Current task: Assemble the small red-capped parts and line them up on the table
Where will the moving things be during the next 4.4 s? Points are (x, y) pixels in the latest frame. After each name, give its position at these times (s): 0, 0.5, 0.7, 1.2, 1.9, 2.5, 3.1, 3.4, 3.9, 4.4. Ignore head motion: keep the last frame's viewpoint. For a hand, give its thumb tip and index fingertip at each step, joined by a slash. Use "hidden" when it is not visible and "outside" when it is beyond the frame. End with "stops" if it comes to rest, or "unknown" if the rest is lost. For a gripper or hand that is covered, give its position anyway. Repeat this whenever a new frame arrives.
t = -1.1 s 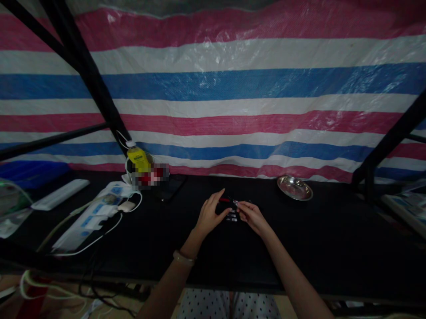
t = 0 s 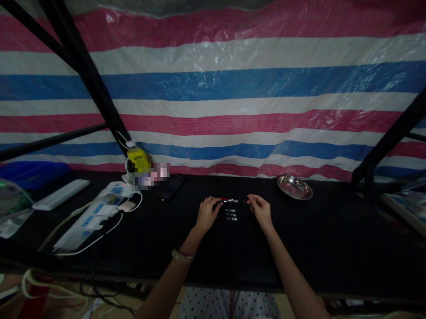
red pen: (226, 200) (226, 200) (226, 200) (226, 200) (228, 202) (246, 187) (228, 202) (226, 202) (220, 199) (222, 199)
red pen cap: hidden hidden hidden hidden hidden hidden (238, 209) (237, 205) (248, 199) (251, 201)
left hand: (221, 203)/(223, 201) (221, 205)/(224, 202) (221, 205)/(225, 202) (222, 205)/(225, 203) (220, 203)/(222, 195) (219, 201)/(219, 191) (227, 206)/(224, 190) (224, 204)/(225, 197) (216, 200)/(220, 196) (217, 202)/(222, 197)
right hand: (249, 196)/(248, 196) (245, 202)/(241, 202) (245, 203)/(242, 202) (245, 205)/(244, 202) (239, 204)/(235, 202) (249, 196)/(249, 194) (238, 206)/(235, 206) (239, 205)/(235, 204) (250, 196)/(249, 195) (252, 199)/(250, 198)

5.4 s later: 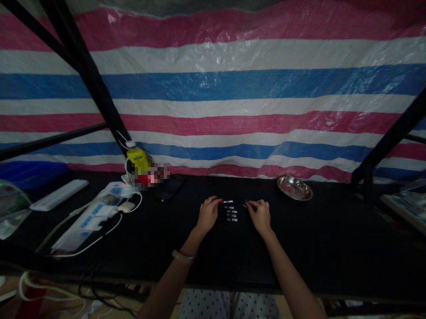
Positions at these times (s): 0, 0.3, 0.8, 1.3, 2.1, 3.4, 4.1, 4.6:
left hand: (217, 203)/(222, 199) (225, 206)/(224, 195) (234, 228)/(226, 196) (234, 222)/(228, 198) (242, 210)/(249, 210) (244, 207)/(248, 203) (248, 211)/(253, 210) (248, 210)/(252, 209)
right hand: (248, 203)/(247, 202) (251, 201)/(249, 200) (265, 201)/(262, 196) (252, 201)/(252, 202) (249, 213)/(249, 213) (253, 207)/(250, 204) (253, 208)/(248, 208) (255, 206)/(250, 207)

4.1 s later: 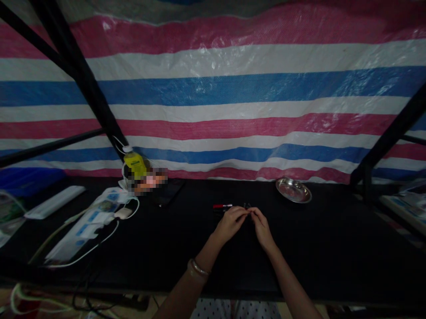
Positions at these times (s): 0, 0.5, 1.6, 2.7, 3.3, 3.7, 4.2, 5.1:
black pen: (227, 224) (227, 224) (227, 224) (227, 227) (234, 216) (235, 219) (233, 219) (227, 220)
clear and black pen cap: (248, 211) (250, 212) (249, 208) (247, 211) (247, 211) (243, 216) (241, 217) (237, 220)
left hand: (247, 215)/(252, 214) (247, 215)/(251, 214) (188, 192)/(178, 187) (232, 230)/(233, 226) (240, 218)/(243, 213) (241, 221)/(244, 216) (241, 219)/(244, 214) (221, 226)/(221, 220)
right hand: (252, 212)/(247, 213) (254, 210)/(249, 211) (254, 210)/(248, 208) (250, 212)/(245, 214) (252, 211)/(246, 212) (247, 213)/(243, 213) (243, 217)/(239, 211) (239, 219)/(238, 219)

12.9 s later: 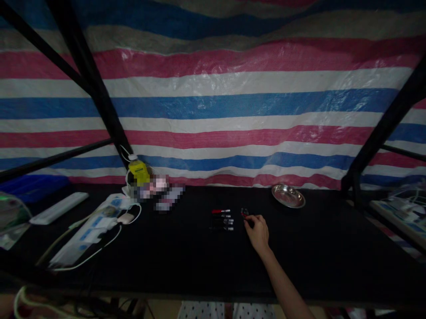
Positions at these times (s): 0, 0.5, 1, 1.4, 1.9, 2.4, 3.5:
right hand: (247, 221)/(245, 219) (246, 221)/(244, 219) (245, 218)/(242, 217) (255, 212)/(251, 207) (249, 213)/(248, 212) (252, 212)/(251, 210) (250, 213)/(249, 207)

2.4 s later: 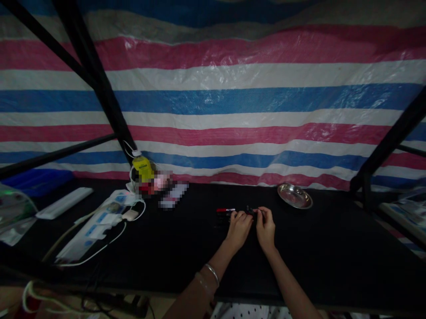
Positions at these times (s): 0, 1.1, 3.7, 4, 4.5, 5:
clear and black pen cap: (255, 210) (252, 213) (245, 216) (244, 217) (246, 208) (246, 209)
left hand: (251, 221)/(254, 220) (251, 220)/(254, 219) (254, 300)/(256, 294) (227, 221)/(227, 219) (236, 223)/(234, 218) (235, 223)/(233, 221)
right hand: (259, 212)/(258, 209) (257, 212)/(255, 206) (247, 215)/(246, 211) (245, 215)/(243, 212) (247, 207)/(245, 202) (246, 209)/(245, 204)

